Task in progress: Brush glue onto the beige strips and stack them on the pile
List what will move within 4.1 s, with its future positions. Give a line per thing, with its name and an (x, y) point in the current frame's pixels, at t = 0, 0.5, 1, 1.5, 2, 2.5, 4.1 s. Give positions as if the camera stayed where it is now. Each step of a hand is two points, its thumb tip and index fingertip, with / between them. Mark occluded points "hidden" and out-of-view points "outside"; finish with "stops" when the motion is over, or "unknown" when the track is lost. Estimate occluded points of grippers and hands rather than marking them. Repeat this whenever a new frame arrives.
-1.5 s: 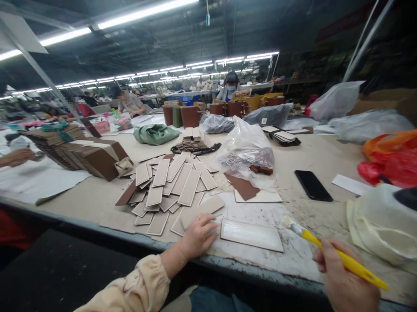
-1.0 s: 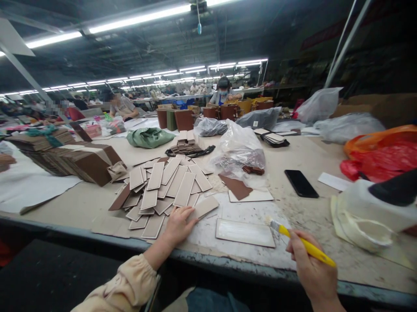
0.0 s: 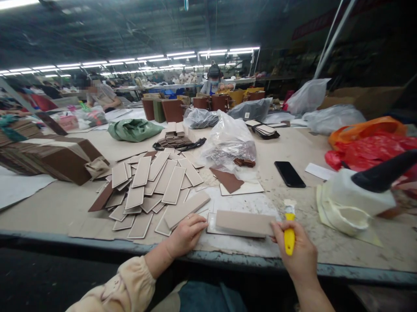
yellow-handled glue brush: (289, 229) (274, 226) (271, 223) (270, 223) (269, 223) (268, 223) (224, 237)
plain beige strip: (245, 224) (236, 225) stops
left hand: (202, 229)/(211, 226) (205, 232)/(213, 231) (204, 233)/(212, 232) stops
right hand: (273, 225)/(281, 229) (262, 223)/(269, 229) (260, 219)/(265, 225) (259, 220)/(264, 226) (259, 220)/(263, 227) (259, 221)/(262, 227) (215, 253)/(220, 241)

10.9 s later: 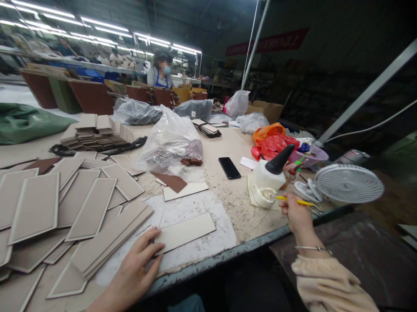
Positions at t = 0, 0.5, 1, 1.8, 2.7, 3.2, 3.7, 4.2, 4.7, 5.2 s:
yellow-handled glue brush: (291, 200) (294, 203) (275, 214) (183, 236) (227, 226) (184, 240) (208, 231) (228, 224) (199, 238) (200, 238)
left hand: (159, 255)/(164, 247) (158, 253)/(163, 248) (146, 263)/(157, 258) stops
right hand: (286, 190)/(283, 196) (291, 195)/(287, 201) (292, 213)/(283, 214) (179, 229)/(177, 234) (221, 220)/(219, 222) (179, 234)/(178, 240) unknown

